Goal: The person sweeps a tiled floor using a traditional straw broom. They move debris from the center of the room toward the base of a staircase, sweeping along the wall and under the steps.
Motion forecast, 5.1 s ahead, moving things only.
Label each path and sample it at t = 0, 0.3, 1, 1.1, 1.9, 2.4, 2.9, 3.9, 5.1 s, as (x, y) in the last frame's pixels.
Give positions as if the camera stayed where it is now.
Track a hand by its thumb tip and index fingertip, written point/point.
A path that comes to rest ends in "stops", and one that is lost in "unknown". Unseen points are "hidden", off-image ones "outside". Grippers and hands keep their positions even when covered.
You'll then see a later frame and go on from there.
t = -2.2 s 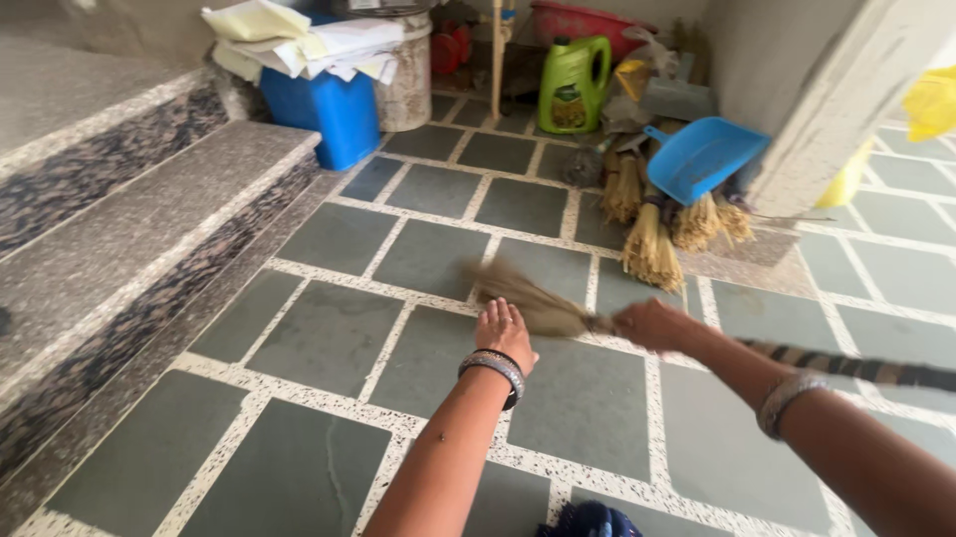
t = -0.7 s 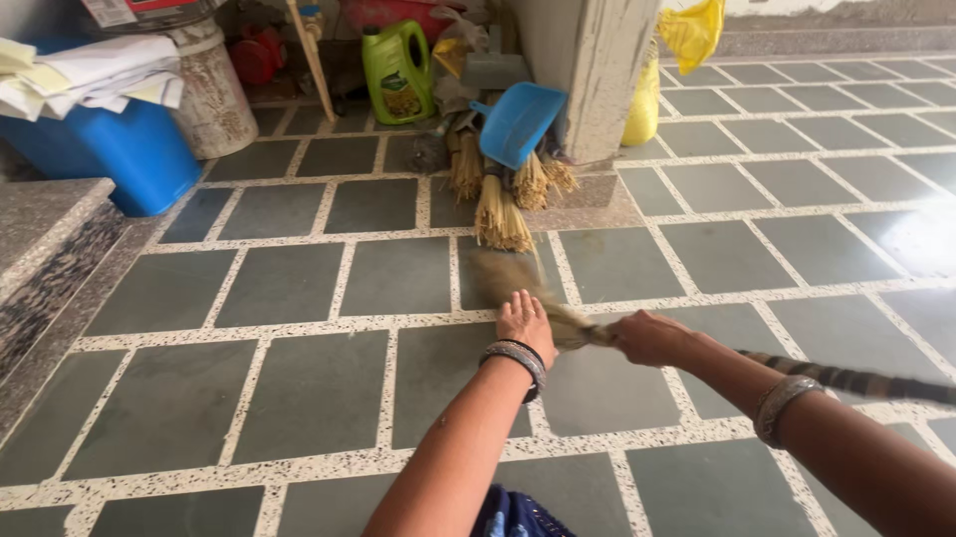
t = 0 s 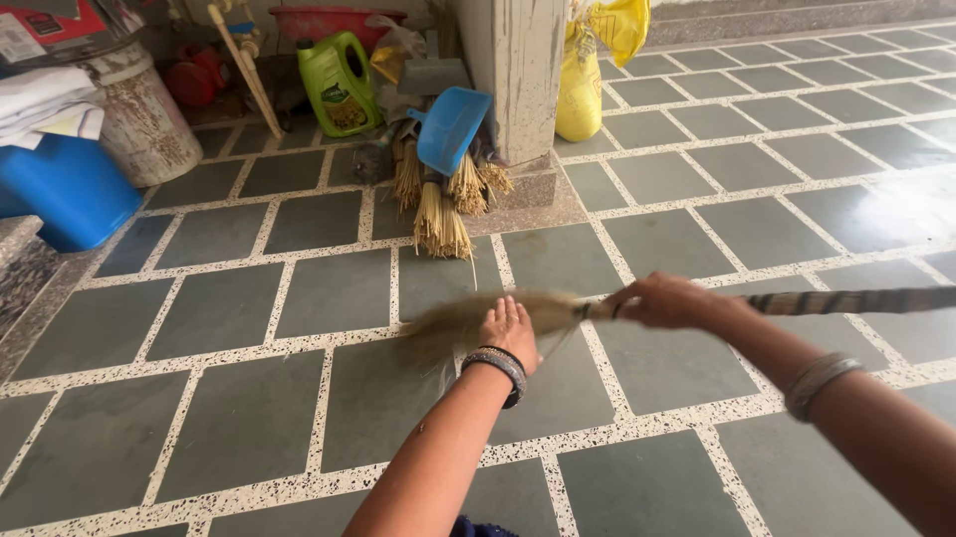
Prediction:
straw broom with striped handle: (589, 310) (642, 300) (619, 290) (633, 260) (632, 307) (603, 335) (563, 323) (510, 299) (501, 375)
left hand: (539, 358)/(516, 300) (551, 357)/(527, 300) (555, 346)/(529, 293) (554, 343)/(528, 291) (555, 351)/(531, 296) (533, 352)/(513, 294) (484, 352)/(457, 295) (408, 365)/(374, 303) (416, 411)/(378, 354)
right hand: (619, 311)/(606, 304) (671, 304)/(650, 303) (649, 292)/(638, 285) (662, 268)/(651, 264) (670, 318)/(659, 319) (637, 335)/(619, 338) (590, 328)/(578, 329) (533, 304)/(521, 304) (534, 382)/(509, 380)

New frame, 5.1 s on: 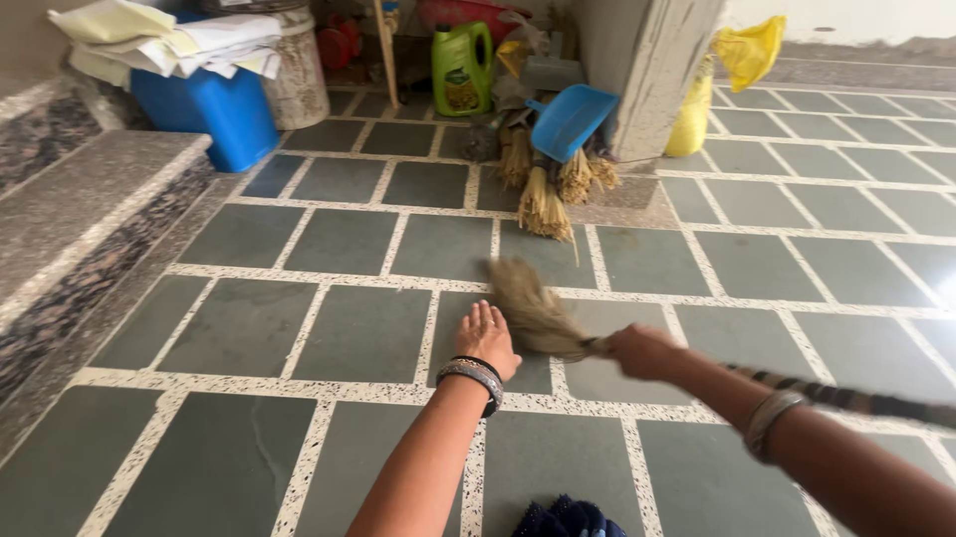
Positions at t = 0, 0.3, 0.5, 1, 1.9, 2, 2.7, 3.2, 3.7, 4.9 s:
straw broom with striped handle: (593, 346) (600, 314) (642, 356) (734, 355) (651, 334) (657, 334) (566, 363) (532, 360) (516, 364) (442, 337)
left hand: (519, 357)/(491, 303) (527, 341)/(498, 289) (537, 335)/(509, 283) (605, 339)/(591, 290) (556, 371)/(540, 312) (551, 373)/(535, 315) (494, 380)/(470, 319) (465, 380)/(435, 318) unknown
right hand: (624, 356)/(598, 353) (629, 326)/(615, 318) (679, 364)/(641, 360) (763, 367)/(752, 360) (685, 341)/(663, 338) (688, 351)/(659, 339) (591, 367)/(573, 365) (559, 365)/(526, 361) (547, 371)/(520, 367) (476, 337)/(445, 341)

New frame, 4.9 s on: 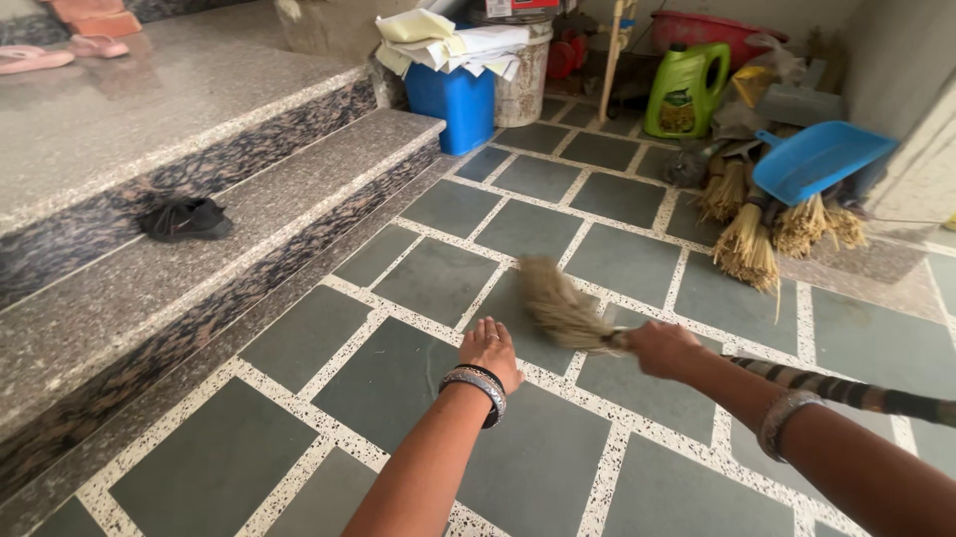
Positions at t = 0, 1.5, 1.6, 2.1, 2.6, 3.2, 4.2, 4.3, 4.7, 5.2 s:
straw broom with striped handle: (615, 340) (556, 277) (559, 297) (541, 281) (555, 254) (555, 241) (485, 230) (501, 226) (477, 252) (467, 263)
left hand: (521, 374)/(497, 319) (514, 350)/(493, 303) (508, 348)/(486, 302) (506, 324)/(483, 291) (480, 323)/(446, 278) (482, 325)/(450, 280) (462, 294)/(443, 260) (461, 299)/(444, 264) (457, 298)/(437, 267) (442, 307)/(413, 270)
right hand: (652, 350)/(617, 345) (574, 282)/(565, 276) (579, 314)/(573, 308) (565, 291)/(559, 288) (572, 261)/(568, 260) (574, 250)/(567, 247) (504, 233)/(495, 225) (520, 232)/(514, 229) (496, 251)/(488, 249) (486, 261)/(478, 261)

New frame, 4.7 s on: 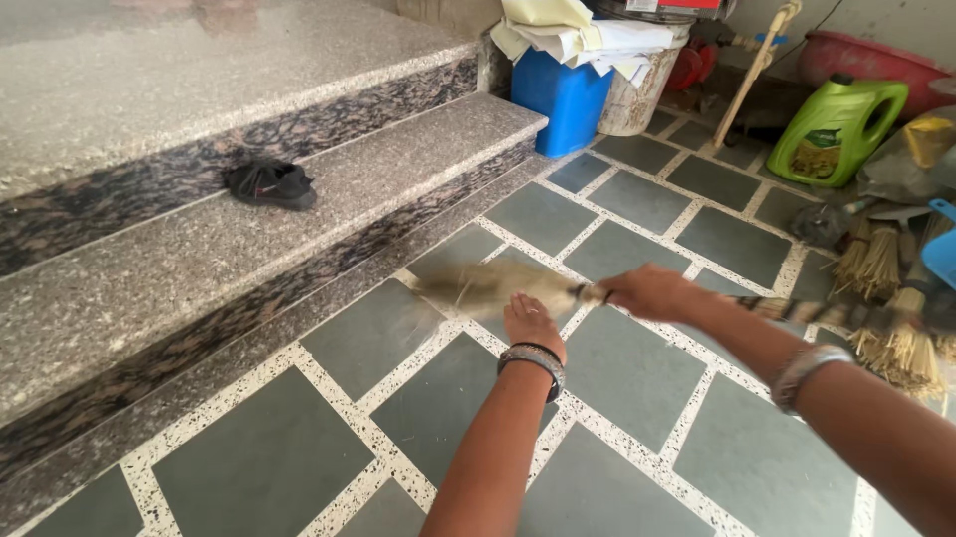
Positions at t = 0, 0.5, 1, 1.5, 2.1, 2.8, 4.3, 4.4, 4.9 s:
straw broom with striped handle: (589, 294) (570, 301) (555, 287) (589, 256) (572, 263) (535, 287) (544, 277) (576, 286) (548, 284)
left hand: (550, 338)/(532, 296) (531, 344)/(504, 294) (526, 336)/(494, 287) (535, 332)/(502, 286) (532, 330)/(497, 285) (521, 328)/(485, 284) (505, 353)/(473, 304) (506, 357)/(473, 306) (507, 375)/(476, 323)
right hand: (615, 300)/(601, 292) (595, 305)/(582, 301) (578, 293)/(569, 288) (604, 271)/(602, 263) (589, 279)/(589, 270) (559, 296)/(550, 288) (566, 290)/(554, 280) (590, 296)/(579, 291) (567, 294)/(557, 286)

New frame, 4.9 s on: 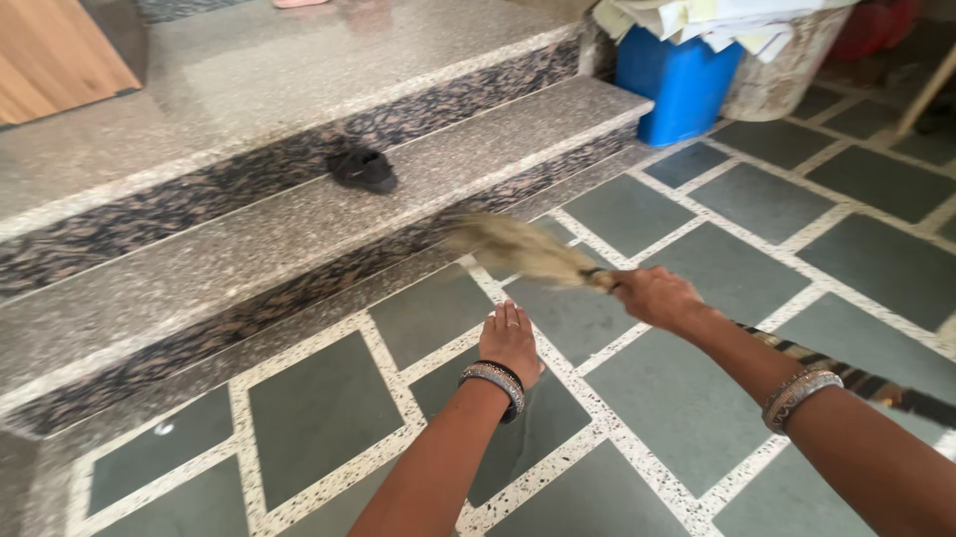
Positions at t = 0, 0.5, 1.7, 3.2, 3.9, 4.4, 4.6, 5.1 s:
straw broom with striped handle: (600, 279) (562, 261) (501, 303) (569, 463) (558, 483) (566, 473) (583, 434) (581, 440)
left hand: (540, 365)/(518, 308) (493, 370)/(473, 310) (439, 400)/(406, 345) (532, 499)/(511, 413) (520, 504)/(503, 420) outside/(493, 477) unknown
right hand: (619, 292)/(613, 282) (585, 269)/(579, 266) (522, 315)/(520, 307) (598, 493)/(584, 469) (592, 512)/(575, 491) (599, 494)/(584, 479) (604, 450)/(598, 432) (624, 462)/(623, 451)

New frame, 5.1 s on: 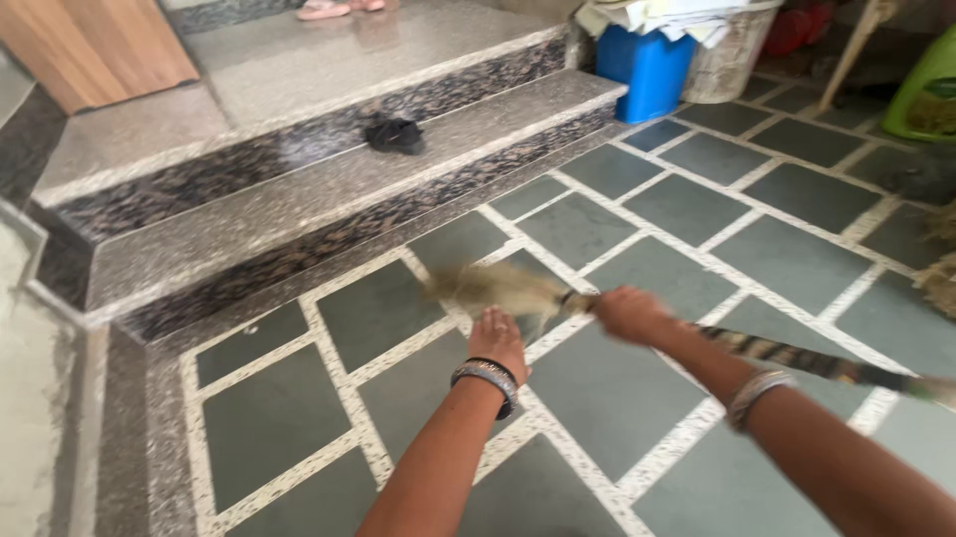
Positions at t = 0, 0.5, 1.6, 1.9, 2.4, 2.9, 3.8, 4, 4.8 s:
straw broom with striped handle: (580, 303) (530, 292) (528, 333) (632, 322) (667, 339) (724, 343) (763, 453) (808, 411) (790, 471)
left hand: (527, 369)/(504, 310) (500, 360)/(471, 307) (488, 382)/(460, 326) unknown
right hand: (611, 311)/(610, 309) (555, 294)/(543, 289) (546, 338)/(535, 325) (653, 333)/(642, 326) (688, 358)/(683, 349) (753, 366)/(743, 353) (805, 483)/(778, 470) (850, 447)/(828, 429) (822, 488)/(778, 462)

